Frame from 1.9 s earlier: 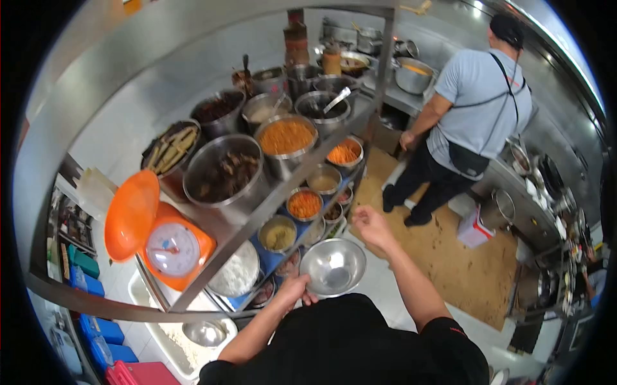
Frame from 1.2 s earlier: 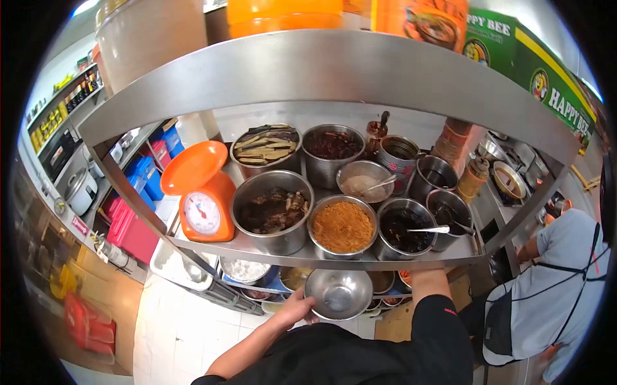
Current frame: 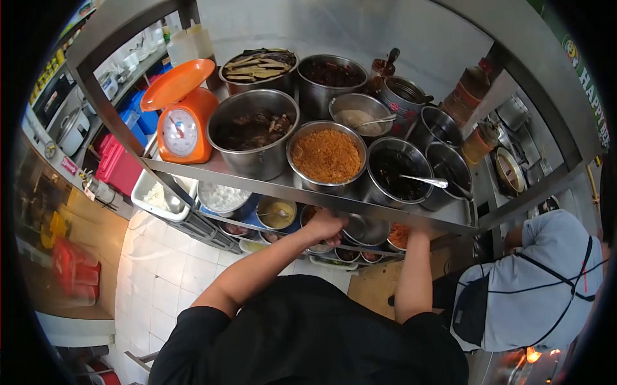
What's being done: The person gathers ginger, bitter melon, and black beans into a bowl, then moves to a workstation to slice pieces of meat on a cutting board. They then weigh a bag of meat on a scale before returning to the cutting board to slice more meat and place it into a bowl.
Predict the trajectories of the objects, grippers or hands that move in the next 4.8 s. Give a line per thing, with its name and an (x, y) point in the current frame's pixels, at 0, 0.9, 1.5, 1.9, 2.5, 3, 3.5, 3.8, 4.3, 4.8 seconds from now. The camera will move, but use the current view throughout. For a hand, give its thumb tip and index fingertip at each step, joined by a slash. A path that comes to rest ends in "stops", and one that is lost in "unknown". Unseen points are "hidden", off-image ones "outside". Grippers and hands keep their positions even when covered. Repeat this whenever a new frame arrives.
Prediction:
steel mixing bowl: (366, 228) (195, 215) (157, 79) (153, 82) (137, 83) (190, 266) (185, 264) (174, 262) (186, 249) (205, 239)
pile of bitter melon slices: hidden (202, 219) (154, 80) (148, 84) (139, 89) (188, 267) (183, 266) (174, 265) (185, 251) (205, 241)
left hand: (344, 221)/(342, 226) (154, 220)/(165, 204) (129, 88)/(144, 96) (116, 85)/(133, 96) (120, 106)/(135, 99) (171, 271)/(180, 251) (169, 273)/(172, 256) (161, 277)/(161, 262) (169, 264)/(173, 248) (182, 248)/(192, 231)
right hand: (414, 191)/(410, 193) (407, 199)/(418, 196) (413, 199)/(421, 198) (419, 198)/(424, 198) (325, 256)/(323, 246) (182, 268)/(174, 258) (178, 268)/(175, 256) (268, 233)/(275, 230) (352, 224)/(356, 219) (360, 219)/(363, 214)

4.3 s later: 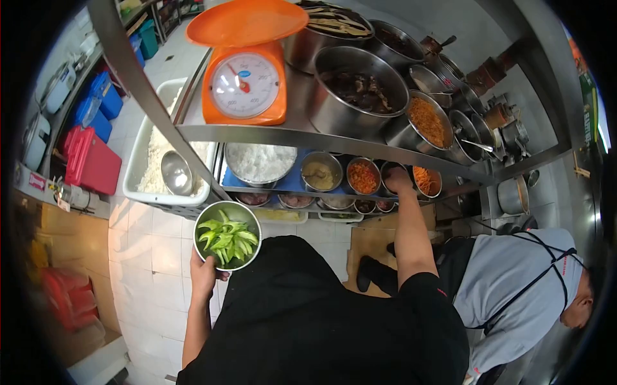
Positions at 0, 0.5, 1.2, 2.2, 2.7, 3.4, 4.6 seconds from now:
steel mixing bowl: (228, 236) (255, 218) (293, 218) (311, 242) (332, 294) (331, 293) (361, 215)
small steel bowl: hidden hidden hidden outside outside outside (395, 184)
pile of bitter melon slices: (227, 239) (255, 220) (291, 220) (307, 240) (330, 294) (326, 293) (362, 218)
pinch of shredded ginger: hidden hidden hidden outside outside outside (374, 198)
left hand: (212, 260)/(208, 239) (231, 237)/(233, 212) (263, 223)/(272, 196) (295, 227)/(301, 229) (318, 272)/(331, 272) (315, 272)/(327, 267) (351, 186)/(359, 173)
right hand: (387, 178)/(387, 173) (392, 173)/(392, 168) (392, 176)/(397, 170) outside unknown

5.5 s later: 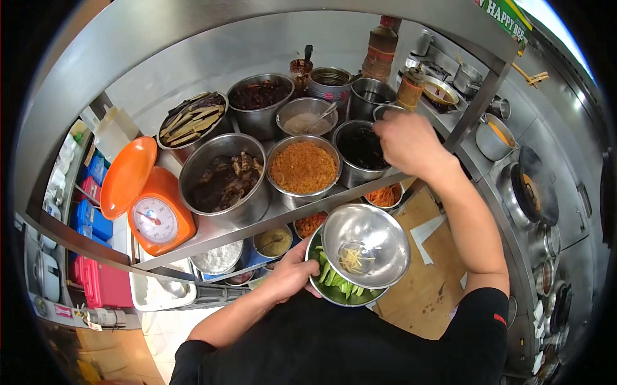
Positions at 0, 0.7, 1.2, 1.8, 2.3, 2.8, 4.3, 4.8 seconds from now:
steel mixing bowl: (342, 281) (345, 275) (352, 270) (346, 273) (347, 275) (354, 271) (346, 274) (351, 277)
small steel bowl: (365, 245) (369, 235) (375, 227) (370, 231) (370, 231) (382, 228) (372, 232) (378, 236)
pile of bitter melon slices: (337, 279) (343, 271) (349, 266) (343, 269) (342, 270) (352, 267) (344, 269) (345, 271)
pinch of shredded ginger: (353, 259) (356, 250) (363, 243) (358, 248) (358, 249) (365, 246) (359, 249) hidden
metal spoon: hidden (373, 152) (373, 154) (372, 157) (378, 153) (419, 127) (410, 121) (425, 132)
left hand: (317, 271)/(327, 236) (319, 262)/(327, 227) (325, 256)/(334, 220) (318, 260)/(330, 220) (319, 258)/(330, 221) (326, 255)/(340, 220) (319, 260)/(333, 224) (324, 264)/(338, 225)
right hand: (388, 139)/(386, 136) (393, 148)/(384, 150) (426, 214)/(415, 206) (387, 154)/(386, 155) (404, 149)/(396, 150) (457, 138)/(452, 132) (430, 114)/(423, 114) (463, 141)/(455, 139)

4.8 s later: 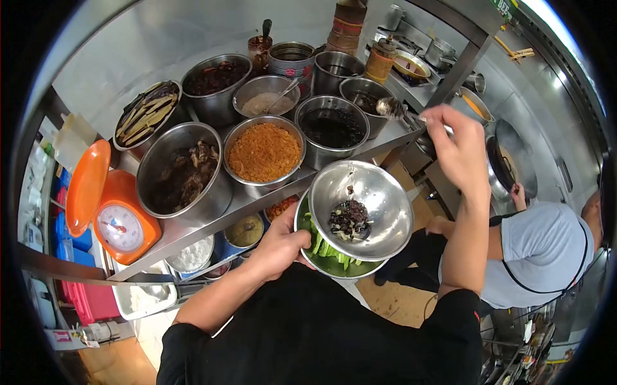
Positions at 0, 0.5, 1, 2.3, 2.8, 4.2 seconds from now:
steel mixing bowl: (335, 253) (265, 300) (162, 382) hidden hidden hidden
small steel bowl: (361, 210) (282, 259) (150, 352) hidden outside hidden
pile of bitter melon slices: (330, 248) (263, 302) (161, 383) hidden hidden hidden
left hand: (308, 243)/(318, 204) (238, 309)/(233, 263) outside/(141, 368) unknown
right hand: (436, 120)/(428, 118) (366, 132)/(368, 136) (140, 351)/(148, 355) unknown

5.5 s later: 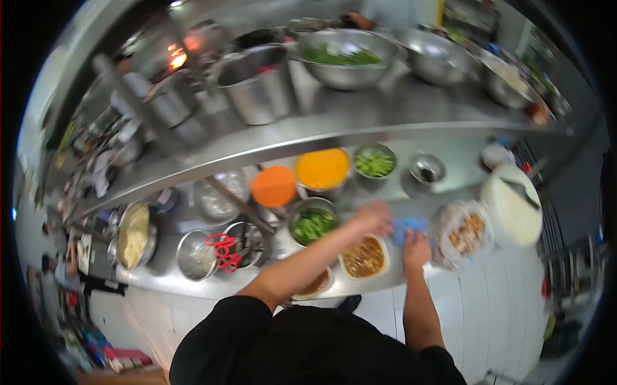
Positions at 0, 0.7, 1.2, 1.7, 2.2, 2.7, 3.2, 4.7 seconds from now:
white takeaway tub: hidden hidden (63, 175) (231, 248) (384, 275) (386, 192) (384, 191) (389, 202)
small blue cloth: (409, 229) (406, 241) (411, 242) stops
right hand: (410, 233)/(415, 234) (416, 253)/(430, 249) unknown

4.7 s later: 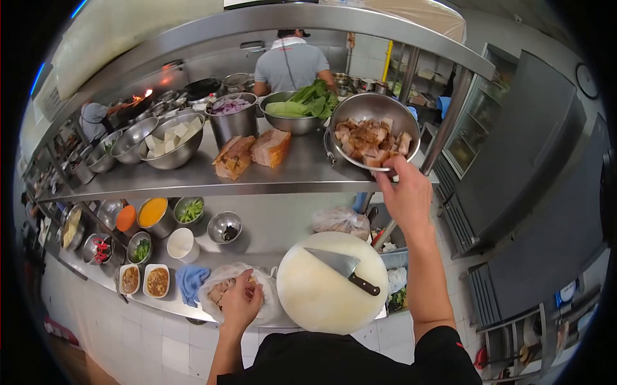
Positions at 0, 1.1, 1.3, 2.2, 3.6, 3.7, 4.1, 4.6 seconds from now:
steel bowl of chopped pork: (374, 132) (382, 142) stops
black-handled cleaver: (342, 267) (336, 263) (336, 263) (336, 264) (324, 283) (326, 282) (315, 278) (316, 277)
left hand: (259, 287)/(251, 272) (222, 290)/(219, 284) (204, 291)/(204, 283) (227, 286)/(223, 282) (317, 297)/(320, 289) (316, 297)/(318, 289) (315, 299)/(314, 293) (310, 306)/(310, 292)
right hand: (378, 173)/(389, 166) (358, 297)/(361, 275) (360, 295)/(361, 276) (361, 290)/(362, 278) (346, 299)/(349, 291) (347, 294)/(350, 287) (334, 293)/(339, 286) (335, 289)/(338, 283)

